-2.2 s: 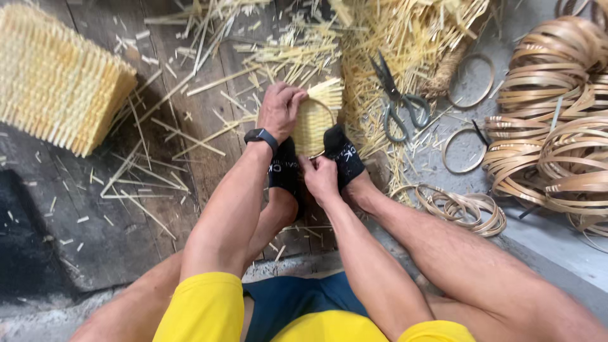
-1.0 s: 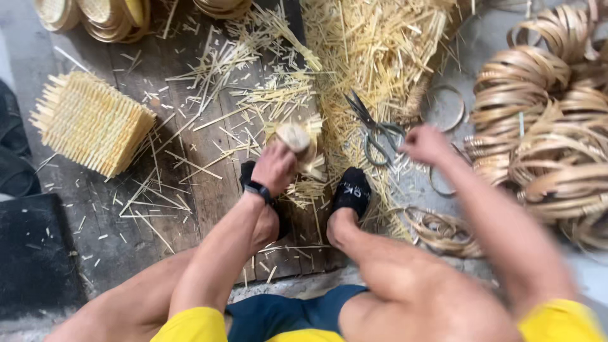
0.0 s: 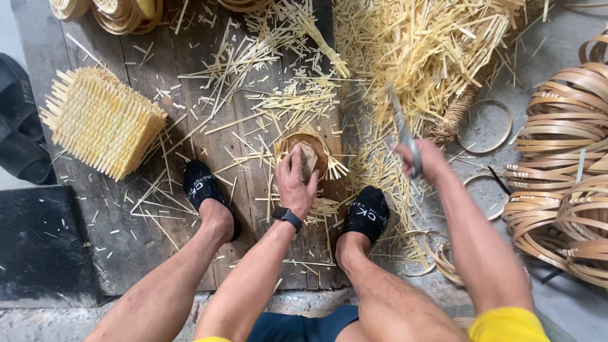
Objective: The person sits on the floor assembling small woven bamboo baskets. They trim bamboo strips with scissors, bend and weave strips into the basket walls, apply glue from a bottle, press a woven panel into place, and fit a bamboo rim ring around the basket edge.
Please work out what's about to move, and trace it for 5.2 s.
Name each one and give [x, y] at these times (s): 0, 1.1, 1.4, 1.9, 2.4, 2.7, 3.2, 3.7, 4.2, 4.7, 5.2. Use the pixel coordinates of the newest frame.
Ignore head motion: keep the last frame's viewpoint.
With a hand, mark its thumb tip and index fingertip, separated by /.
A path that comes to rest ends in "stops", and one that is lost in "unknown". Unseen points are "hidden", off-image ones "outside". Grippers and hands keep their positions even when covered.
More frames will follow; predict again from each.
metal scissors: [405, 135] [371, 176] [370, 167] [365, 154] [362, 150] [366, 151] [366, 148] [362, 148] [359, 147] [365, 149] [370, 148]
round woven bamboo basket with rim: [302, 160] [309, 156] [322, 159] [322, 161] [314, 161] [312, 158] [313, 154] [315, 151] [315, 158] stops
round wooden mold with block handle: [304, 158] [311, 154] [325, 159] [327, 160] [319, 159] [316, 158] [315, 156] [318, 152] [317, 160] stops
left hand: [316, 175]/[296, 143] [325, 172]/[304, 140] [333, 177]/[317, 145] [320, 178]/[325, 145] [310, 175]/[323, 146] [329, 172]/[304, 140] [330, 176]/[298, 140] [326, 168]/[304, 135] [314, 177]/[316, 138] [317, 172]/[301, 139] [302, 175]/[311, 141]
right hand: [391, 148]/[400, 158] [361, 194]/[373, 202] [378, 185]/[399, 174] [384, 168]/[396, 161] [389, 161]/[390, 156] [380, 161]/[394, 152] [392, 156]/[393, 157] [370, 167]/[391, 154] [378, 161]/[390, 152] [376, 163]/[391, 152] [379, 161]/[395, 154]

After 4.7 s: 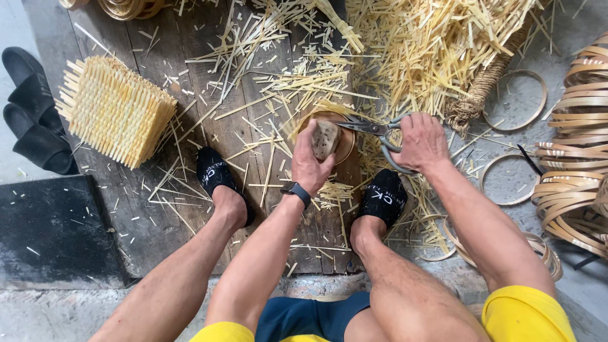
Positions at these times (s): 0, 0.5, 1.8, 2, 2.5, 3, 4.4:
metal scissors: [380, 130] [386, 129] [382, 135] [380, 133] [407, 115] [411, 123] [411, 123]
round woven bamboo basket with rim: [326, 139] [325, 140] [324, 143] [324, 143] [322, 144] [337, 152] [319, 155]
round wooden mold with block handle: [327, 139] [326, 140] [325, 143] [325, 144] [323, 146] [339, 165] [330, 164]
left hand: [330, 156]/[312, 121] [315, 159]/[324, 124] [332, 167]/[332, 129] [335, 166]/[337, 130] [318, 139]/[311, 120] [329, 137]/[328, 130] [307, 154]/[308, 150]
right hand: [393, 145]/[409, 132] [395, 143]/[413, 135] [403, 140]/[411, 141] [391, 147]/[408, 137] [407, 140]/[428, 131] [357, 148]/[359, 145] [330, 164]/[342, 152]

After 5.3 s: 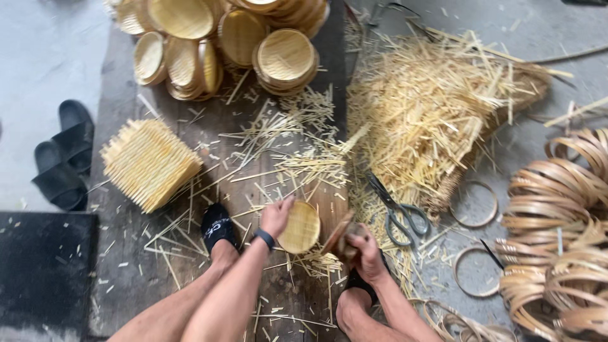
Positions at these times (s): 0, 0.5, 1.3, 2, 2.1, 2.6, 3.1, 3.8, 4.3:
round wooden mold with block handle: [346, 238] [348, 234] [328, 225] [324, 224] hidden hidden hidden hidden hidden
square woven bamboo panel: hidden hidden [149, 158] [222, 146] [298, 191] [316, 223] [308, 215] [303, 212] [303, 212]
thin bamboo rim ring: [479, 272] [479, 272] [479, 272] [479, 272] [479, 272] [479, 272] [479, 272] [479, 272] [402, 213]
left hand: [292, 195]/[290, 205] [287, 160]/[289, 169] [206, 180]/[195, 163] [234, 180]/[236, 179] [299, 226]/[302, 219] [300, 226]/[294, 220] [285, 220]/[280, 219] [268, 211]/[255, 200] [333, 213]/[341, 213]
right hand: [350, 236]/[349, 230] [357, 231]/[352, 221] [350, 227]/[345, 229] [368, 219]/[356, 219] [365, 220]/[352, 218] [339, 230]/[346, 229] [327, 222]/[335, 219] [441, 256]/[457, 259] [424, 252]/[422, 246]

